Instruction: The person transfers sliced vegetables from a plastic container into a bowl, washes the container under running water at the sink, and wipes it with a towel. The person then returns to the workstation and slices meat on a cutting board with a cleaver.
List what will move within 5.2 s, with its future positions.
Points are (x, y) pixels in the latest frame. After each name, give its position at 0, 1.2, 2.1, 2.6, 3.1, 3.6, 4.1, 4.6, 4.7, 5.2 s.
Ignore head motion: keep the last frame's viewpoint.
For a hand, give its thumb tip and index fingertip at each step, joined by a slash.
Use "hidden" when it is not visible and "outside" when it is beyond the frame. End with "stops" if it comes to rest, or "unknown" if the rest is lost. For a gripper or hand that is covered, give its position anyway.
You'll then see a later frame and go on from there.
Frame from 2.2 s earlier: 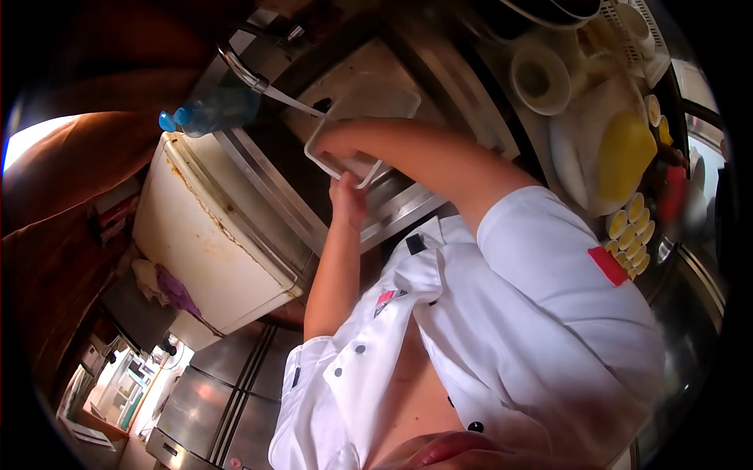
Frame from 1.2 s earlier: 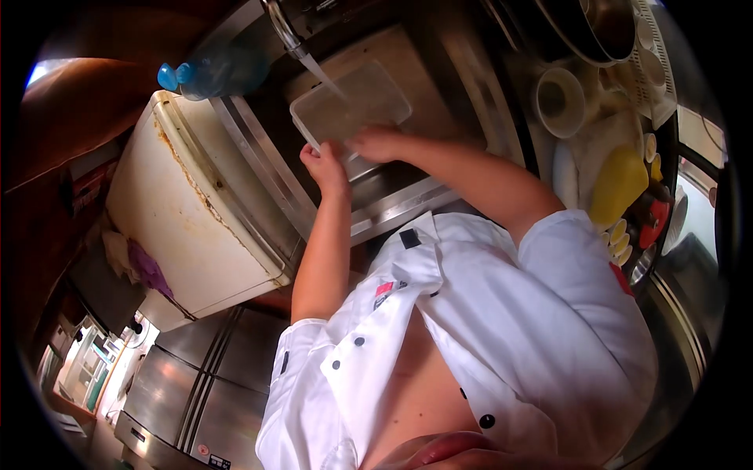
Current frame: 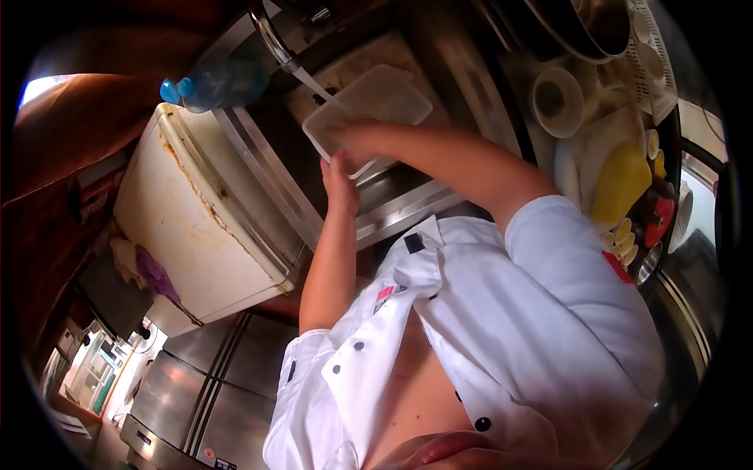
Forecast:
translucent rectangular plastic container: (367, 117) (359, 114) (371, 109) (344, 179) (336, 192) (337, 189) (333, 195) (312, 190) (303, 186) (289, 184)
left hand: (339, 152)/(336, 146) (339, 156)/(333, 147) (353, 141)/(338, 102) (346, 219)/(313, 197) (337, 228)/(305, 213) (338, 227)/(305, 209) (335, 231)/(300, 216) (326, 231)/(277, 231) (319, 233)/(274, 233) (285, 237)/(266, 230)
right hand: (349, 151)/(344, 146) (338, 137)/(341, 131) (406, 113)/(407, 117) (327, 98)/(324, 103) (351, 137)/(349, 134) (344, 129)/(332, 119) (350, 66)/(359, 71) outside/(314, 15) outside/(313, 14) (401, 130)/(386, 116)

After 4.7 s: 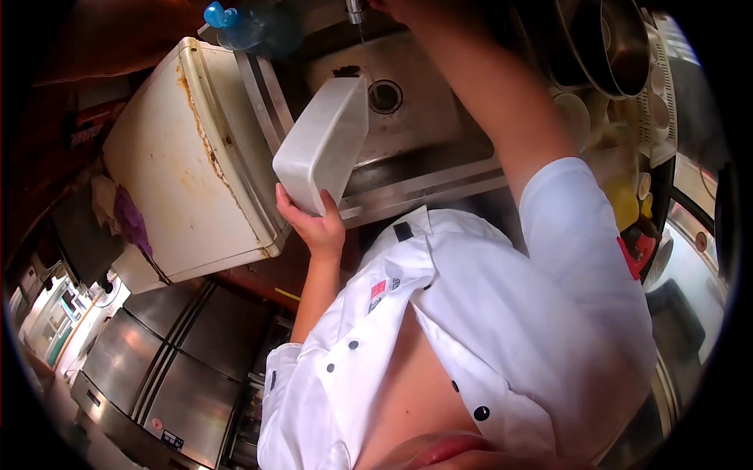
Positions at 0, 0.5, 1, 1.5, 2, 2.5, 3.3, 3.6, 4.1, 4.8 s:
translucent rectangular plastic container: (322, 143) (309, 138) (338, 157) (440, 180) (435, 195) (433, 205) (421, 221) (342, 225) (358, 338) (430, 383)
left hand: (327, 194)/(281, 186) (292, 191)/(270, 182) (322, 210)/(278, 208) (400, 240)/(380, 263) (402, 226)/(401, 211) (397, 235)/(391, 227) (395, 251)/(373, 245) (351, 269)/(343, 256) (370, 352)/(374, 341) (440, 388)/(442, 381)
right hand: outside (417, 120)/(404, 103) (439, 146)/(445, 118) (456, 157)/(462, 128) (470, 150)/(467, 139) (464, 168)/(458, 152) (619, 335)/(608, 318) (463, 156)/(455, 121) (390, 271)/(386, 260) (330, 346)/(328, 343)

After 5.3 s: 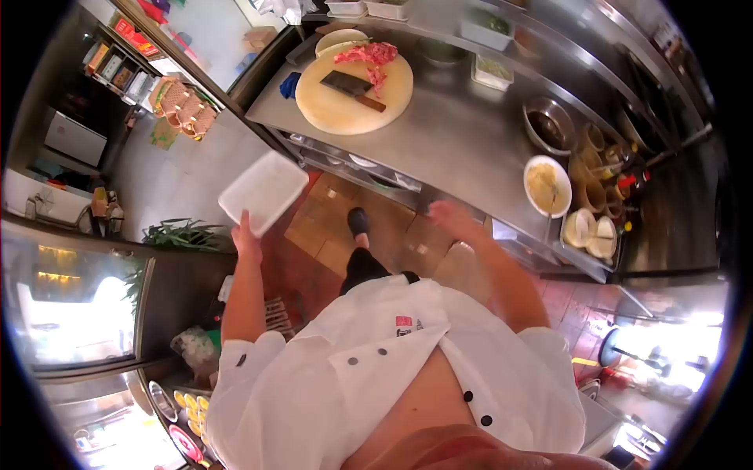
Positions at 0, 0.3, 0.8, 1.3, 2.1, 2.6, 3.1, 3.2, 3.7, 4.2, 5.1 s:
translucent rectangular plastic container: (264, 193) (264, 96) (261, 137) (243, 112) (258, 23) (271, 15) (284, 21) (285, 25) (289, 33) (290, 38) (297, 76)
pale round bowl with a green pepper: (341, 43) (341, 43) (341, 43) (325, 53) (309, 56) stops
left hand: (244, 211)/(248, 213) (243, 114)/(249, 117) (229, 147)/(241, 152) (212, 118)/(223, 124) (247, 42)/(235, 29) (258, 34)/(250, 17) (270, 37)/(266, 22) (272, 42)/(270, 27) (279, 51)/(278, 37) (277, 53)/(274, 38) (290, 93)/(296, 99)
right hand: (434, 212)/(434, 207) (371, 141)/(374, 142) (338, 38)/(347, 33) (321, 36)/(334, 32) (301, 111)/(307, 111) (376, 248)/(377, 251) (411, 233)/(409, 237) (410, 230)/(409, 234) (391, 247)/(389, 251) (379, 216)/(381, 224) (385, 189)/(396, 189)

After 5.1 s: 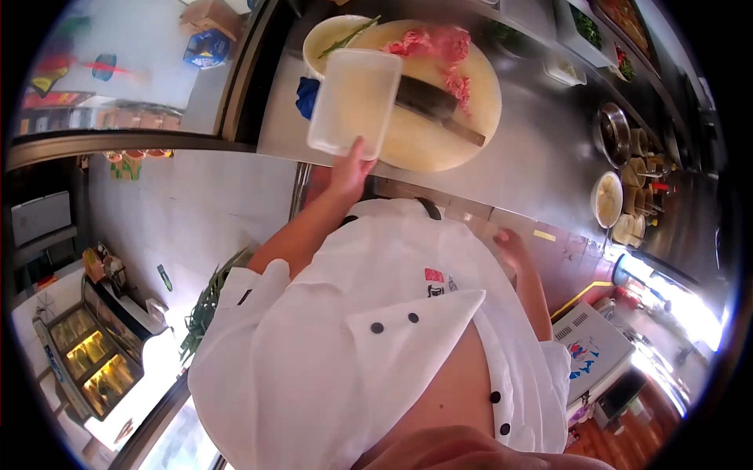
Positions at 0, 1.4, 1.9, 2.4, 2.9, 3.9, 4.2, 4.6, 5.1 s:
translucent rectangular plastic container: (354, 103) (396, 107) (393, 112) (395, 112) (389, 111) (385, 113) (388, 114) (386, 113) (375, 115)
dark blue towel: (307, 98) (391, 96) (399, 86) (402, 103) (382, 123) (380, 127) (400, 94) (394, 139) (396, 90)
left hand: (357, 139)/(363, 141) (394, 125)/(388, 97) (415, 90)/(402, 74) (414, 123)/(415, 110) (375, 134)/(385, 127) (378, 147)/(381, 145) (399, 84)/(392, 80) (402, 137)/(398, 129) (403, 74)/(396, 61)
right hand: (495, 241)/(500, 232) (418, 134)/(425, 140) (419, 136)/(423, 137) (419, 134)/(424, 135) (417, 133)/(422, 133) (415, 135)/(418, 135) (414, 135)/(418, 136) (412, 135)/(419, 135) (412, 140)/(410, 138)

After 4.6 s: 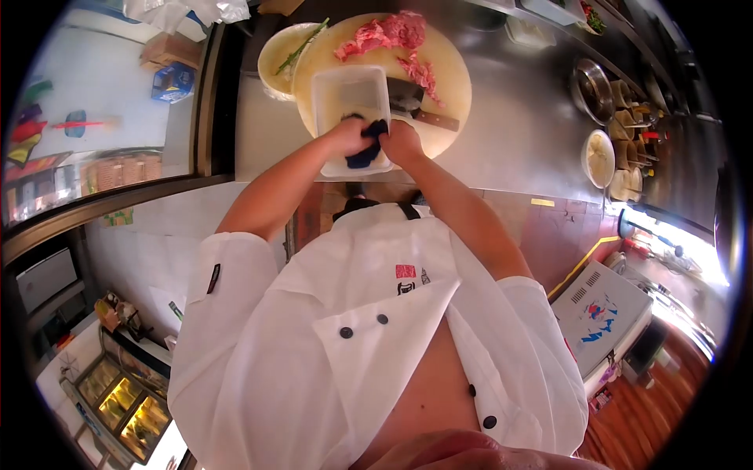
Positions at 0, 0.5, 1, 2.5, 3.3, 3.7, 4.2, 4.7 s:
translucent rectangular plastic container: (352, 117) (337, 126) (368, 110) (476, 102) (470, 97) (479, 70) (439, 39) (436, 62)
dark blue towel: (366, 141) (353, 98) (392, 111) (274, 90) (466, 156) (361, 159) (446, 120) (472, 166)
left hand: (372, 138)/(367, 131) (355, 78)/(346, 66) (401, 94)/(395, 78) (219, 90)/(259, 48) (420, 115)/(464, 102) (287, 125)/(364, 81) (426, 126)/(413, 120) (466, 133)/(472, 135)
right hand: (383, 135)/(390, 133) (378, 144)/(377, 142) (406, 135)/(412, 135) (511, 144)/(505, 136) (531, 141)/(525, 125) (539, 119)/(532, 108) (498, 123)/(509, 137) (487, 127)/(501, 139)

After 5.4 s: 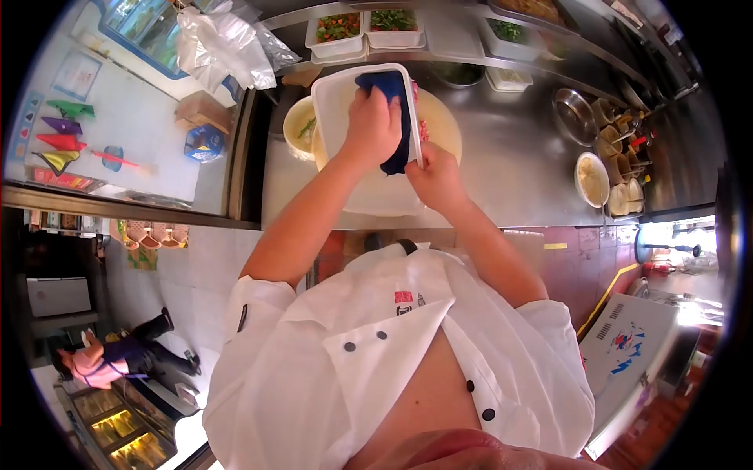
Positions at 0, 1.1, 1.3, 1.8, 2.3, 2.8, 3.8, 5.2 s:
translucent rectangular plastic container: (367, 136) (390, 139) (419, 135) (464, 156) (495, 172) (483, 179) (483, 179) hidden
dark blue towel: (391, 115) (407, 175) (397, 176) (296, 188) (323, 191) (323, 191) hidden hidden
left hand: (393, 100)/(395, 93) (423, 178)/(424, 177) (389, 161)/(401, 154) (286, 183)/(277, 176) (342, 213)/(338, 207) (377, 220)/(374, 213) (524, 301)/(523, 297) (629, 329)/(627, 326)
right hand: (412, 164)/(416, 165) (432, 162)/(444, 172) (448, 160)/(451, 170) (493, 180)/(486, 176) (514, 190)/(510, 191) (532, 205)/(526, 206) (472, 388)/(469, 388) (651, 400)/(651, 406)

